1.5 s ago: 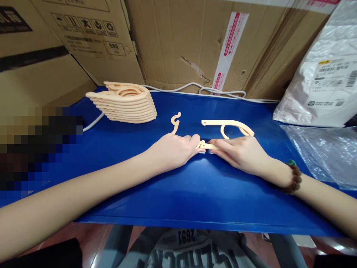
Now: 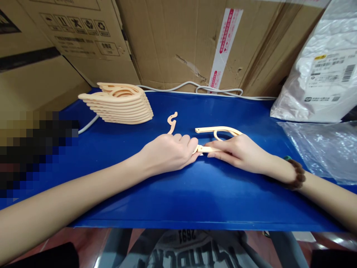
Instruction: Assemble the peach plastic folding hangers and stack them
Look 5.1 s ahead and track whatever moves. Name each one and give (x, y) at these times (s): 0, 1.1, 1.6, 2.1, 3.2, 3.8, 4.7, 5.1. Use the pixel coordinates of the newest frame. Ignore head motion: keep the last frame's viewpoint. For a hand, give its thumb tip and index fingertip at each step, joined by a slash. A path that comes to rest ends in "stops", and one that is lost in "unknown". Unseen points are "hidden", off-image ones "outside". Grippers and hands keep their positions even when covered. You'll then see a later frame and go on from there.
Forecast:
peach folding hanger body: (226, 134) (225, 129) (225, 130) (220, 128) (225, 135) (227, 134) (224, 135) (224, 135)
small peach hook piece: (196, 150) (195, 157) (195, 150) (190, 142) hidden (205, 136) (205, 137) (207, 139)
left hand: (198, 151)/(185, 150) (201, 161)/(187, 156) (201, 150)/(188, 151) (196, 142)/(183, 144) (198, 150)/(196, 147) (190, 145)/(204, 148) (199, 149)/(194, 146) (199, 148)/(195, 145)
right hand: (211, 153)/(202, 149) (212, 158)/(208, 150) (212, 152)/(212, 145) (223, 136)/(222, 135) (231, 119)/(218, 127) (224, 124)/(222, 125) (224, 128)/(219, 127) (222, 129)/(218, 127)

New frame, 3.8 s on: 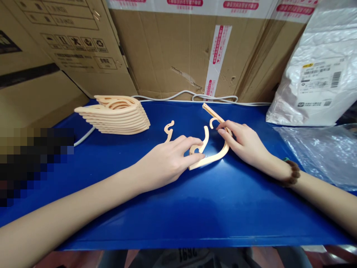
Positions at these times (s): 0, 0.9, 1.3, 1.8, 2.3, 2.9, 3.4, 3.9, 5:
peach folding hanger body: (223, 141) (220, 143) (220, 142) (215, 147) (207, 154) (192, 170) (192, 169) (194, 170) (180, 150)
small peach hook piece: (201, 144) (201, 146) (203, 148) (201, 154) hidden hidden hidden hidden hidden
small peach hook piece: (168, 131) (168, 131) (168, 131) (168, 131) (168, 131) (168, 131) (168, 131) (166, 134) (202, 127)
left hand: (186, 155)/(201, 157) (195, 159)/(190, 155) (195, 157)/(191, 154) (194, 155)/(191, 154) (190, 150)/(190, 148) (193, 156)/(189, 154) (191, 157)/(193, 154) (193, 158)/(194, 157) (182, 138)/(183, 139)
right hand: (220, 131)/(218, 132) (220, 135)/(215, 134) (219, 136)/(214, 134) (215, 142)/(213, 141) (211, 158)/(210, 152) (206, 175)/(195, 164) (206, 151)/(203, 143) (174, 124)/(168, 121) (218, 131)/(219, 131)

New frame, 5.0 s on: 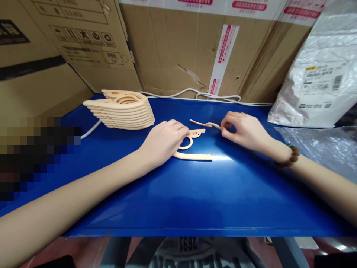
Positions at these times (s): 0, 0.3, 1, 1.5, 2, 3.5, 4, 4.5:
peach folding hanger body: (185, 146) (191, 146) (193, 145) (195, 144) (195, 142) (197, 142) (198, 144) (199, 147)
small peach hook piece: (208, 124) (234, 116) (223, 130) (215, 140) (220, 145) hidden hidden (222, 154)
left hand: (188, 134)/(188, 136) (203, 157)/(202, 147) (201, 156)/(197, 155) (203, 153)/(199, 149) (202, 151)/(198, 150) (202, 153)/(203, 152) (203, 155)/(201, 155) (204, 158)/(201, 158)
right hand: (222, 129)/(223, 130) (246, 105)/(245, 108) (223, 130)/(221, 135) (218, 140)/(211, 144) (213, 152)/(218, 154) (215, 150)/(217, 146) (214, 153)/(217, 149) (215, 158)/(221, 153)

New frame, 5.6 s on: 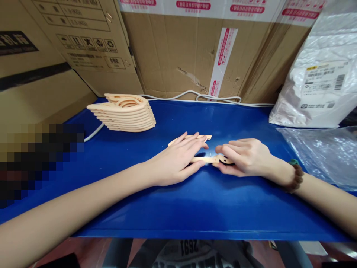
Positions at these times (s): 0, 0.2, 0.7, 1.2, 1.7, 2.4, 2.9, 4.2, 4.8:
peach folding hanger body: (199, 150) (199, 150) (197, 152) (194, 155) (193, 152) (194, 153) (194, 151) (205, 153) (204, 144)
small peach hook piece: (224, 159) (223, 160) (229, 163) (231, 165) (223, 145) (204, 155) hidden hidden hidden
left hand: (205, 163)/(209, 149) (205, 164)/(209, 149) (204, 156)/(204, 147) (197, 149)/(201, 138) (196, 146)/(201, 136) (194, 145)/(199, 137) (196, 145)/(198, 137) (198, 161)/(205, 139) (203, 159)/(201, 129)
right hand: (217, 163)/(220, 155) (216, 165)/(220, 156) (220, 168)/(230, 163) (218, 184)/(224, 166) (217, 148)/(223, 143) (214, 170)/(204, 160) (215, 163)/(205, 159) (211, 172)/(200, 142) (217, 139)/(220, 148)

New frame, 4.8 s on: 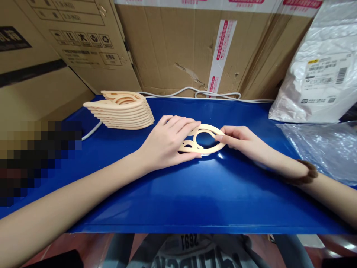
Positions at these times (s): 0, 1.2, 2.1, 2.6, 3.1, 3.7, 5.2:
peach folding hanger body: (202, 141) hidden (117, 92) (118, 96) stops
right hand: (216, 135)/(219, 144) (214, 146)/(208, 137) stops

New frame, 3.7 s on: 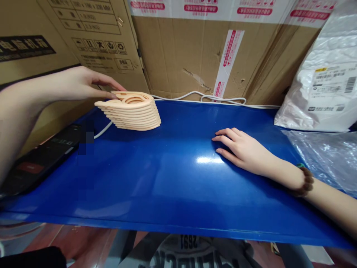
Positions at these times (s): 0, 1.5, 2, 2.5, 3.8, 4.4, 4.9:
clear plastic bag: (327, 158) (327, 158) (324, 159) hidden (238, 149) (228, 149) (219, 156)
left hand: (122, 96)/(123, 93) (204, 155)/(205, 141) (203, 155)/(205, 142) (203, 155)/(205, 142) (203, 152)/(203, 142) (203, 164)/(196, 128) (184, 176)/(188, 130)
right hand: (218, 151)/(213, 141) (268, 122)/(278, 110) (283, 129)/(300, 135) unknown

